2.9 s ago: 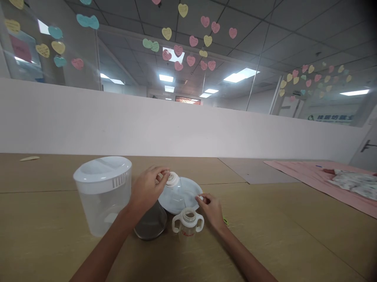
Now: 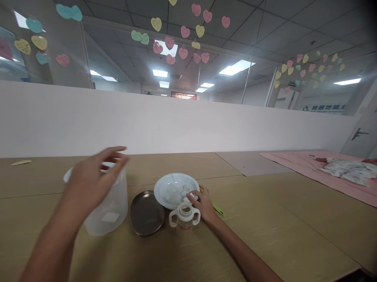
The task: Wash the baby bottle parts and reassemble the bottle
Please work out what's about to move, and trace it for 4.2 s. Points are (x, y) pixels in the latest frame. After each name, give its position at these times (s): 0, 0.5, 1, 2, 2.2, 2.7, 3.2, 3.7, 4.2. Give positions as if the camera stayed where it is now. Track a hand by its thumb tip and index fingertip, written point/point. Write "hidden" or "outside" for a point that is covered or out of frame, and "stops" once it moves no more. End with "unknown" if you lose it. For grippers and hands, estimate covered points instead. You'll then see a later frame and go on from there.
clear plastic pitcher with white lid: (106, 204) (106, 204) (102, 194) (109, 170) (113, 170) (116, 168) (117, 168) (118, 167) (136, 175)
left hand: (129, 158)/(128, 152) (71, 160)/(73, 168) (81, 161)/(86, 161) (135, 163)/(126, 144) (137, 164)/(128, 144) (136, 164)/(128, 144) (137, 165)/(131, 144) (139, 166)/(133, 145) (141, 164)/(136, 146)
right hand: (189, 195)/(189, 194) (190, 195)/(190, 196) (191, 195)/(191, 197) (195, 207)/(196, 216) stops

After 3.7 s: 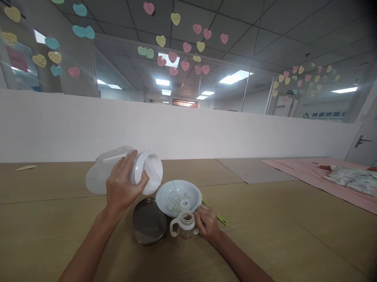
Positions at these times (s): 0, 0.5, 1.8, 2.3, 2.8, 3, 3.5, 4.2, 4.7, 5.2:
clear plastic pitcher with white lid: (124, 173) (141, 181) (115, 194) (111, 197) (106, 201) stops
yellow sponge brush with green handle: (217, 215) (217, 215) (217, 215) (217, 215) (217, 215) (217, 215) (213, 201) (217, 190) (210, 192) (213, 196)
clear straw with white weight: hidden hidden hidden hidden hidden hidden hidden (187, 191) (187, 178) (186, 171)
left hand: (143, 173)/(138, 152) (146, 171)/(141, 154) (110, 165)/(94, 160) unknown
right hand: (196, 214)/(196, 225) (196, 215)/(197, 226) (197, 214)/(198, 225) (196, 214)/(197, 224) (212, 192)/(209, 200) (210, 197)/(209, 201) (207, 203)/(205, 205) (214, 194)/(210, 195) (209, 196)/(206, 191) (207, 198)/(203, 193)

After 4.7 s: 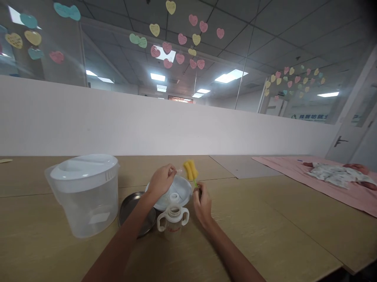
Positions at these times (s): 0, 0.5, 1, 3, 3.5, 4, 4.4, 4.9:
yellow sponge brush with green handle: (195, 182) hidden (188, 188) (168, 196) (181, 188) (183, 182) hidden (169, 193)
clear straw with white weight: (176, 171) (174, 164) (168, 163) (132, 217) (130, 220) stops
clear dome bottle cap: hidden hidden hidden hidden (163, 193) (170, 177) (174, 182) (159, 177)
left hand: (175, 171)/(176, 174) (173, 162)/(176, 170) (168, 158)/(173, 160) (149, 180)/(148, 176) (164, 186)/(161, 187) (169, 179)/(171, 173) (178, 179)/(179, 174) (156, 182)/(163, 170)
right hand: (198, 190)/(196, 185) (196, 191)/(193, 187) (195, 194)/(188, 189) (198, 195)/(193, 192) (199, 194)/(194, 189) (197, 192)/(191, 182) (198, 193)/(189, 184) (198, 196)/(188, 188)

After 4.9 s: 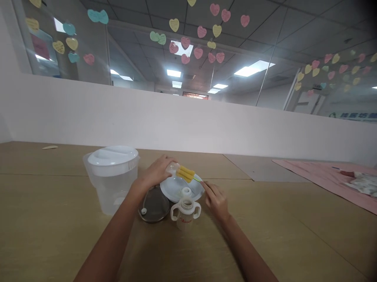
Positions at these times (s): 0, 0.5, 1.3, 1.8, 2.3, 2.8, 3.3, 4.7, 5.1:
yellow sponge brush with green handle: (196, 179) (200, 177) (199, 178) (199, 178) (199, 179) (205, 177) (208, 177) (203, 179) (203, 180)
clear dome bottle cap: (174, 169) (155, 186) (155, 188) hidden hidden hidden hidden hidden (156, 189)
left hand: (170, 174)/(177, 164) (152, 187)/(158, 177) (155, 188)/(158, 181) unknown
right hand: (210, 192)/(200, 183) (211, 189)/(204, 181) (210, 189)/(203, 182) (209, 189)/(202, 182) (209, 190)/(202, 183) (213, 190)/(208, 183) (214, 190)/(211, 181) (210, 190)/(204, 183) (213, 189)/(207, 184)

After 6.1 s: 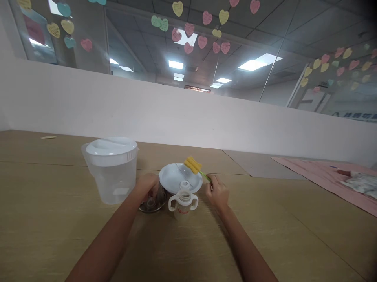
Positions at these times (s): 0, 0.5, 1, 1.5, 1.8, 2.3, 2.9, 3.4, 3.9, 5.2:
white screw collar ring: (185, 186) (185, 186) (187, 178) (190, 170) (190, 162) (190, 165) (180, 165) (179, 164) (180, 158) hidden

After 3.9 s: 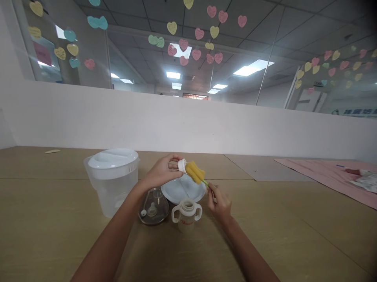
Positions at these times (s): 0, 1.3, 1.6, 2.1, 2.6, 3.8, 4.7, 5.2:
baby bottle with two white handles: (187, 215) hidden (188, 184) (171, 170) (174, 175) (192, 223) (190, 217) (190, 217)
white screw collar ring: (182, 166) hidden (152, 210) stops
yellow sponge brush with green handle: (204, 181) (209, 175) (216, 166) (199, 176) (194, 183) (211, 191) (214, 194) (214, 194)
clear straw with white weight: (145, 204) (145, 204) (145, 204) (145, 204) (145, 204) (145, 204) (165, 176) (176, 159)
thin wire straw brush: (184, 189) (184, 189) (184, 189) (184, 189) (184, 189) (184, 189) (179, 184) (203, 134)
right hand: (211, 191)/(208, 184) (216, 188)/(211, 179) (218, 185)/(217, 174) (212, 189)/(210, 183) (205, 192)/(203, 187) (217, 198)/(217, 199) (187, 193)/(185, 194) (193, 160)/(196, 154)

